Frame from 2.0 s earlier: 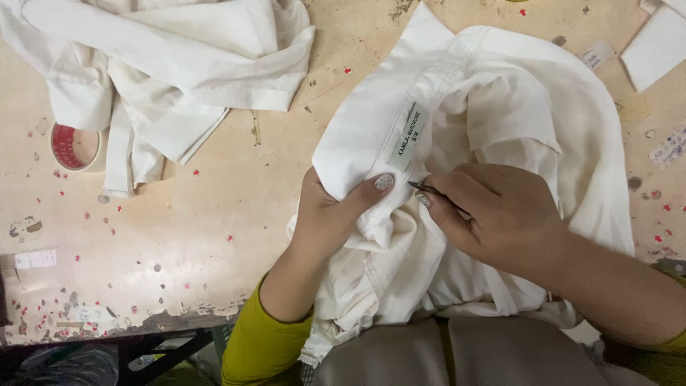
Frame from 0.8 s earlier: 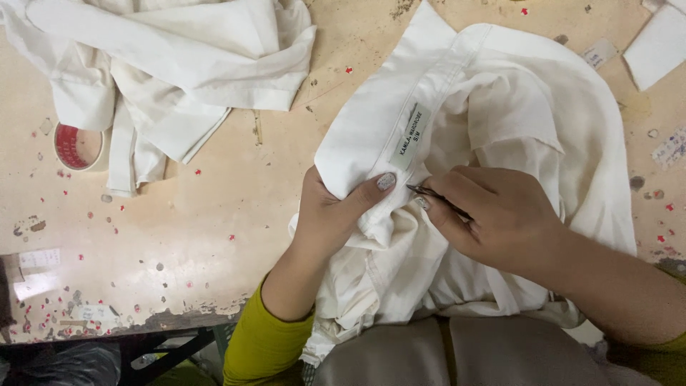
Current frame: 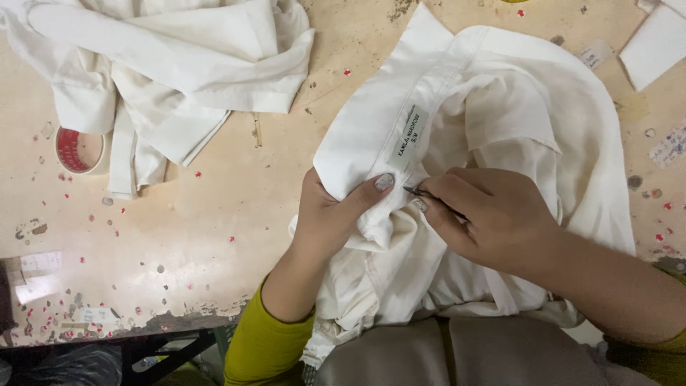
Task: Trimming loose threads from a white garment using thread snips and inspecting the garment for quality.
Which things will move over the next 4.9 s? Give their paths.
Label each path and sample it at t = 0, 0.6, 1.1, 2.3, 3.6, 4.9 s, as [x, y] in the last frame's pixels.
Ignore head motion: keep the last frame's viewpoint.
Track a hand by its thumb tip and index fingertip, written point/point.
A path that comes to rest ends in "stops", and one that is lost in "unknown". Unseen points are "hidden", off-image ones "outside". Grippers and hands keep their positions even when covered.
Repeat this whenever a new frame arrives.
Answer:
black thread snips: [438, 203] [480, 207] [435, 206] [437, 205] [437, 207] [452, 215]
left hand: [386, 179]/[383, 162] [387, 180]/[383, 157] [387, 180]/[383, 157] [387, 178]/[384, 160] [389, 178]/[383, 157] [397, 183]/[384, 177]
right hand: [429, 199]/[429, 195] [459, 202]/[456, 193] [426, 200]/[429, 201] [431, 201]/[431, 197] [427, 204]/[426, 199] [443, 214]/[439, 204]

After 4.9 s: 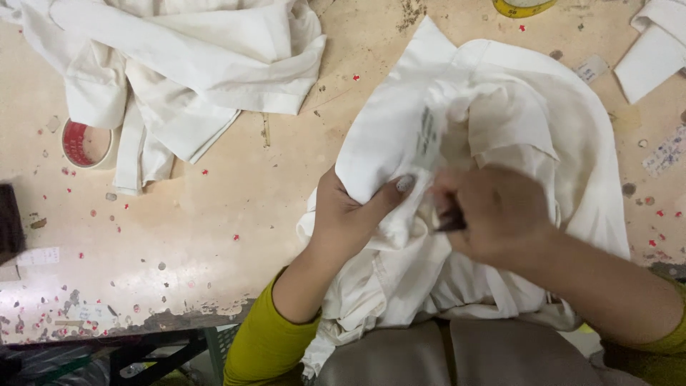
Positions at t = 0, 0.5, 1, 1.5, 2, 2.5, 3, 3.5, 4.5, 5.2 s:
black thread snips: [453, 218] [485, 191] [445, 199] [442, 198] [441, 199] [449, 200] [471, 210] [459, 215] [489, 195] [469, 197]
left hand: [405, 182]/[392, 176] [388, 171]/[384, 153] [398, 176]/[392, 155] [400, 176]/[390, 155] [400, 178]/[391, 156] [407, 181]/[392, 158] [404, 178]/[394, 147] [408, 181]/[396, 157] [402, 175]/[392, 157] [402, 172]/[387, 149]
right hand: [445, 216]/[441, 206] [453, 190]/[460, 159] [440, 199]/[444, 190] [441, 194]/[444, 192] [439, 196]/[440, 193] [436, 204]/[432, 190] [428, 181]/[436, 175] [453, 207]/[446, 199] [454, 193]/[454, 179] [457, 222]/[448, 188]

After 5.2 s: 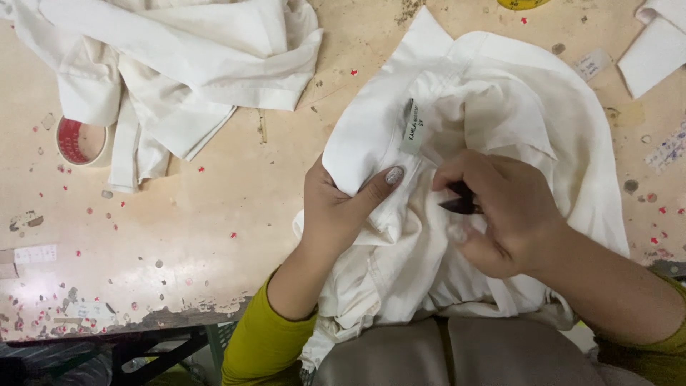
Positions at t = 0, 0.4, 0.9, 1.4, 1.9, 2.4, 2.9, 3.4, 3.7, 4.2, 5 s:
white collared shirt with label: [454, 170] [455, 169] [457, 170] [460, 173] [449, 195] [465, 199] [465, 199] [462, 185] [460, 188] [463, 197] [459, 190]
black thread snips: [464, 199] [438, 200] [438, 203] [456, 213] [556, 119] [590, 126] [512, 184] [463, 181] [522, 139] [452, 192] [442, 199]
left hand: [396, 174]/[382, 150] [397, 174]/[384, 152] [401, 177]/[384, 154] [380, 173]/[383, 156] [319, 185]/[347, 146] [384, 166]/[382, 151] [379, 174]/[384, 150] [381, 171]/[388, 176] [391, 174]/[378, 154] [386, 164]/[385, 173] [379, 177]/[372, 166]
right hand: [452, 225]/[443, 189] [428, 198]/[440, 197] [425, 200]/[439, 202] [410, 210]/[415, 214] [496, 119]/[503, 107] [528, 129]/[522, 114] [475, 206]/[472, 159] [454, 195]/[452, 174] [502, 138]/[502, 134] [435, 189]/[436, 180] [433, 192]/[431, 187]

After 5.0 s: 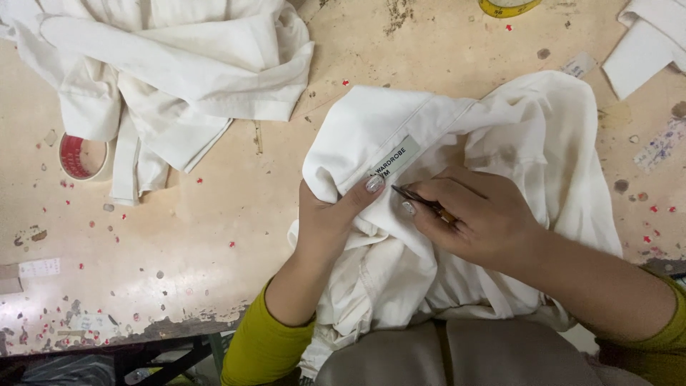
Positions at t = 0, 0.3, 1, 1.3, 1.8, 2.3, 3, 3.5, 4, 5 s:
white collared shirt with label: [446, 194] [446, 194] [448, 194] [450, 196] [443, 218] [447, 212] [445, 205] [449, 199] stops
black thread snips: [427, 204] [423, 203] [412, 198] [407, 193] [500, 148] [476, 174] [430, 181] [430, 185] stops
left hand: [368, 184]/[362, 173] [369, 186]/[361, 168] [374, 190]/[360, 154] [375, 191]/[359, 149] [301, 242]/[361, 205] [358, 172]/[371, 173] [373, 178]/[374, 157] [375, 177]/[374, 156] stops
right hand: [418, 197]/[415, 193] [409, 196]/[408, 194] [414, 183]/[396, 218] [414, 185]/[404, 216] [457, 135]/[461, 138] [462, 141]/[448, 150] [424, 185]/[427, 173] [423, 185]/[422, 176] [422, 188]/[423, 177] [429, 189]/[423, 182]

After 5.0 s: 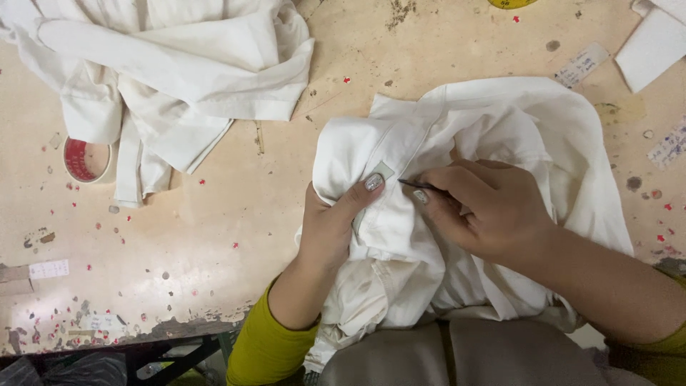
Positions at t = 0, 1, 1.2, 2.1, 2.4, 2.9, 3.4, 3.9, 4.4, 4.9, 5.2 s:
black thread snips: [433, 190] [431, 200] [430, 201] [456, 194] [433, 200] [441, 190] [440, 192] [441, 192] [441, 193] [450, 200] [463, 182]
left hand: [379, 181]/[378, 155] [383, 185]/[381, 168] [383, 185]/[380, 168] [383, 183]/[379, 172] [386, 182]/[385, 174] [384, 186]/[383, 166] stops
right hand: [432, 189]/[426, 181] [426, 196]/[426, 189] [425, 199]/[425, 192] [435, 199]/[438, 181] [431, 199]/[433, 194] [432, 190]/[428, 177] [432, 193]/[421, 182] [432, 195]/[423, 182] [434, 192]/[421, 182] [426, 204]/[421, 196] [447, 178]/[439, 179]

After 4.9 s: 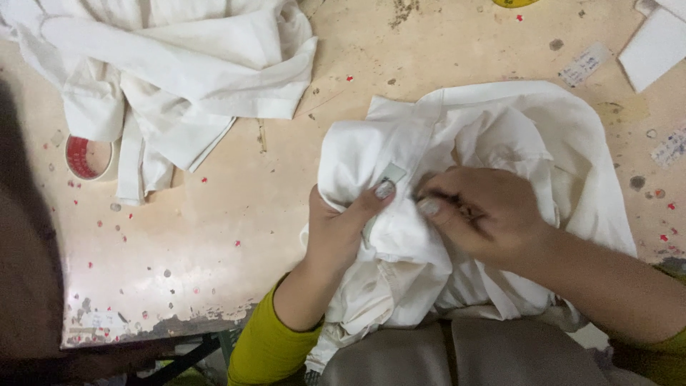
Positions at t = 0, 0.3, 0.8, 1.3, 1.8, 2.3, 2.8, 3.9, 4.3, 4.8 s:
white collared shirt with label: [459, 203] [456, 203] [458, 202] [455, 204] [458, 205] [459, 206] [459, 208] [454, 214] [454, 217] [458, 205]
black thread snips: [456, 203] [469, 184] [443, 191] [527, 176] [469, 210] [478, 187] [446, 209] [536, 110] [468, 181] [506, 195]
left hand: [390, 188]/[386, 169] [387, 188]/[387, 169] [388, 189]/[385, 164] [387, 185]/[388, 175] [397, 195]/[393, 188] [393, 188]/[391, 177] [398, 194]/[389, 189] [387, 186]/[391, 176] [399, 212]/[392, 172] [395, 199]/[389, 167]
right hand: [431, 206]/[426, 198] [452, 180]/[444, 180] [434, 192]/[434, 185] [544, 125]/[547, 130] [432, 187]/[434, 187] [452, 185]/[451, 185] [429, 198]/[431, 188] [495, 103]/[496, 91] [420, 189]/[449, 208] [479, 193]/[481, 174]

